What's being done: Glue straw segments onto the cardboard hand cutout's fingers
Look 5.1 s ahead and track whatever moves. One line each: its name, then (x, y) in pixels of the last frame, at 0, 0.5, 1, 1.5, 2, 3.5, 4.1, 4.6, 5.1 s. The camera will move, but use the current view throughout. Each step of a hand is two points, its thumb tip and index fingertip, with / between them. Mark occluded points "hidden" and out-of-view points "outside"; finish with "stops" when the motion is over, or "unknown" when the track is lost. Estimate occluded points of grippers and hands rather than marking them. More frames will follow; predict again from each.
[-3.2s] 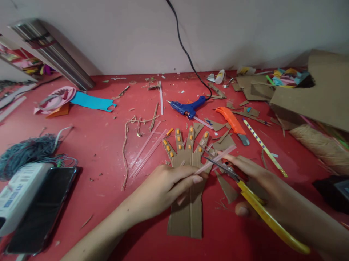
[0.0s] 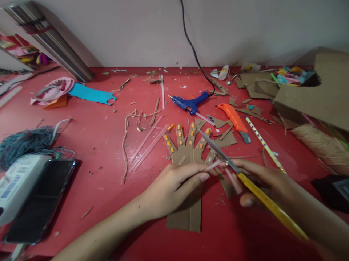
scissors with yellow and red handles: (240, 175) (247, 144) (246, 141) stops
translucent pink straw: (212, 167) (170, 154) (141, 146) stops
short pink straw segment: (234, 181) (224, 231) hidden hidden hidden hidden (192, 166) stops
left hand: (207, 175)/(219, 175) (146, 138)/(154, 123) (235, 252)/(236, 236) (233, 247)/(230, 241) (192, 162)/(200, 164) (188, 169)/(200, 159) (194, 172)/(200, 161) (193, 173)/(199, 158) (196, 173)/(197, 162)
right hand: (228, 200)/(219, 172) (245, 153)/(247, 134) (248, 149)/(251, 136) (224, 166)/(217, 167) (224, 165)/(215, 162) (218, 173)/(207, 169) (216, 171)/(207, 166) (214, 174)/(209, 163) (214, 174)/(211, 162)

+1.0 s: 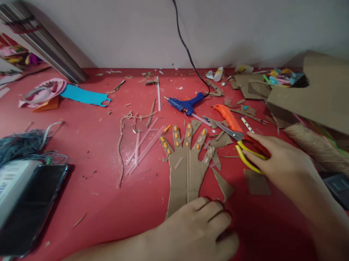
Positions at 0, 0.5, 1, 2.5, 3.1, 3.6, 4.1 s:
left hand: (233, 253)/(234, 237) (231, 248)/(228, 242) (188, 164)/(197, 165) (185, 171)/(197, 160) (191, 173)/(197, 162) (191, 175)/(196, 159) (193, 174)/(194, 164)
right hand: (244, 149)/(246, 136) (221, 166)/(214, 167) (220, 166)/(211, 163) (214, 173)/(204, 170) (212, 172)/(204, 168) (211, 175)/(206, 164) (210, 175)/(208, 163)

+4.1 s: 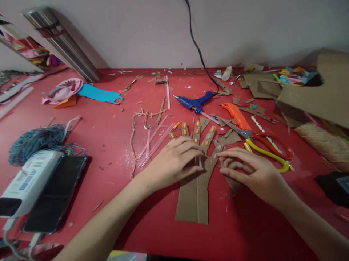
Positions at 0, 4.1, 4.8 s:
short pink straw segment: (200, 162) (195, 157) (195, 157)
right hand: (220, 168)/(216, 158) (188, 139)/(189, 140) (190, 137)/(188, 140)

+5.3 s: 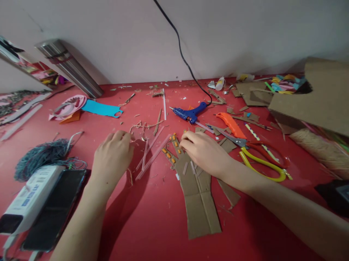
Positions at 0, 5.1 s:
left hand: (128, 141)/(131, 144) (68, 212)/(51, 220)
right hand: (187, 146)/(183, 152) (201, 166)/(196, 167)

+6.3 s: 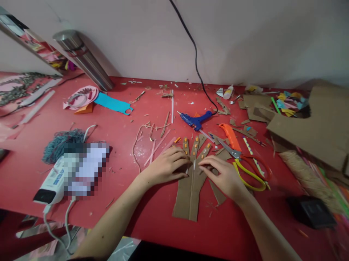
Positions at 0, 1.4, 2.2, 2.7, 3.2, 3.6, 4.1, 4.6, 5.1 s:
cardboard hand cutout: (190, 180) (190, 180) (195, 166) (194, 144) (194, 143) (192, 140) (192, 145) (192, 139) (191, 139)
blue hot glue gun: (194, 121) (192, 121) (227, 125) (224, 119) (220, 124) (210, 132) (215, 130) (209, 128) (207, 128)
left hand: (189, 177)/(191, 165) (193, 172)/(194, 169) (193, 162)/(197, 153) (193, 139)/(197, 134) (194, 152)/(196, 149) (212, 158)/(209, 159) (257, 229)/(255, 236) (215, 159)/(207, 157) (209, 158)/(207, 149)
right hand: (201, 167)/(198, 168) (203, 121)/(192, 118) (230, 130)/(223, 120) (230, 124)/(222, 116) (225, 127)/(217, 122) (214, 133)/(209, 129) (218, 132)/(214, 127) (213, 129)/(208, 128) (211, 130)/(206, 128)

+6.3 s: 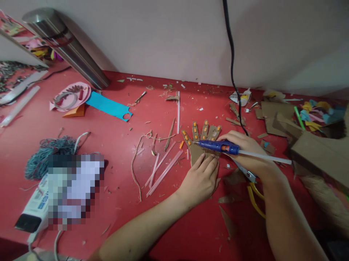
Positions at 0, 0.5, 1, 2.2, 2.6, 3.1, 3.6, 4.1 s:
left hand: (223, 179)/(219, 162) (225, 184)/(220, 184) (231, 198)/(225, 179) (227, 191)/(227, 180) stops
right hand: (222, 146)/(216, 144) (223, 148)/(218, 148) (218, 150)/(214, 150) (219, 150)/(219, 151) (219, 150)/(220, 151) (219, 150)/(223, 152) stops

